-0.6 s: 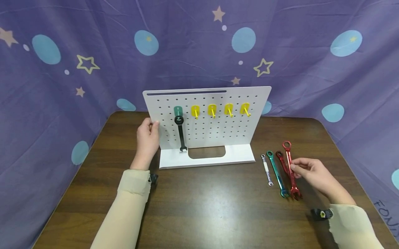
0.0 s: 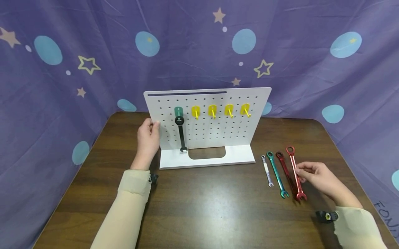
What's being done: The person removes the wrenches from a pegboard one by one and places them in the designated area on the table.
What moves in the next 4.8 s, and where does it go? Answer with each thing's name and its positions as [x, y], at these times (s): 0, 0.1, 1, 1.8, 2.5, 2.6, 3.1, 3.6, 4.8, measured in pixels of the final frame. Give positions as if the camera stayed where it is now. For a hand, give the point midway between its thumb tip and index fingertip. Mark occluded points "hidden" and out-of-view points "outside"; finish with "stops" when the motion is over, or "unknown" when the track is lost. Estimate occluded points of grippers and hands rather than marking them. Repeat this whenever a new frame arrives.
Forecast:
right hand: [290, 170] [290, 170] [294, 172] [294, 175] [295, 176] [295, 176] [296, 171] [284, 162] [243, 155]

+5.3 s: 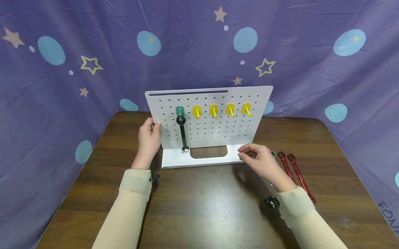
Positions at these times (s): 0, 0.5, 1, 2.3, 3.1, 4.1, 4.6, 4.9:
black wrench: [183, 135] [183, 135] [183, 135] [183, 135] [183, 135] [184, 137] [184, 140] [185, 143]
right hand: [234, 154] [222, 150] [213, 148] [194, 143] [185, 138] [179, 141] [181, 144] [181, 147]

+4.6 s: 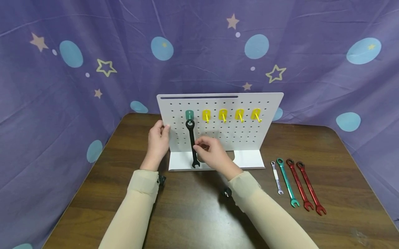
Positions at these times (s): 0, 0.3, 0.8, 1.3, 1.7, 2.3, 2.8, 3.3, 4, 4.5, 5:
black wrench: [193, 143] [193, 146] [194, 148] [193, 148] [194, 148] [198, 148] [204, 149] [212, 151] [224, 154] [230, 156] [236, 158]
right hand: [189, 147] [189, 149] [190, 151] [189, 151] [190, 150] [193, 151] [200, 153] [209, 154] [220, 156] [226, 158] [232, 159]

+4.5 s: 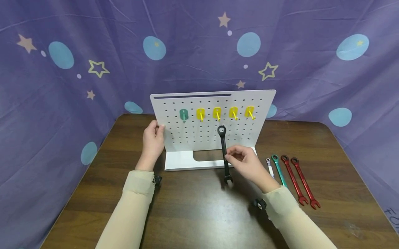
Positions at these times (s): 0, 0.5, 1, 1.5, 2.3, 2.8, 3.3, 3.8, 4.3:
black wrench: [225, 154] [231, 156] [238, 157] [245, 159] [260, 161] [271, 164] [278, 166] [293, 171] [306, 178]
right hand: [221, 156] [227, 157] [233, 158] [241, 159] [256, 161] [267, 163] [275, 164] [289, 168] [302, 175]

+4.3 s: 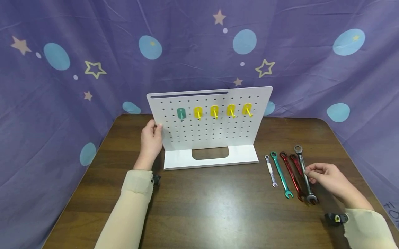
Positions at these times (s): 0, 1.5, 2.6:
black wrench: [305, 174] [313, 179] [315, 179]
right hand: [301, 172] [309, 175] [311, 177]

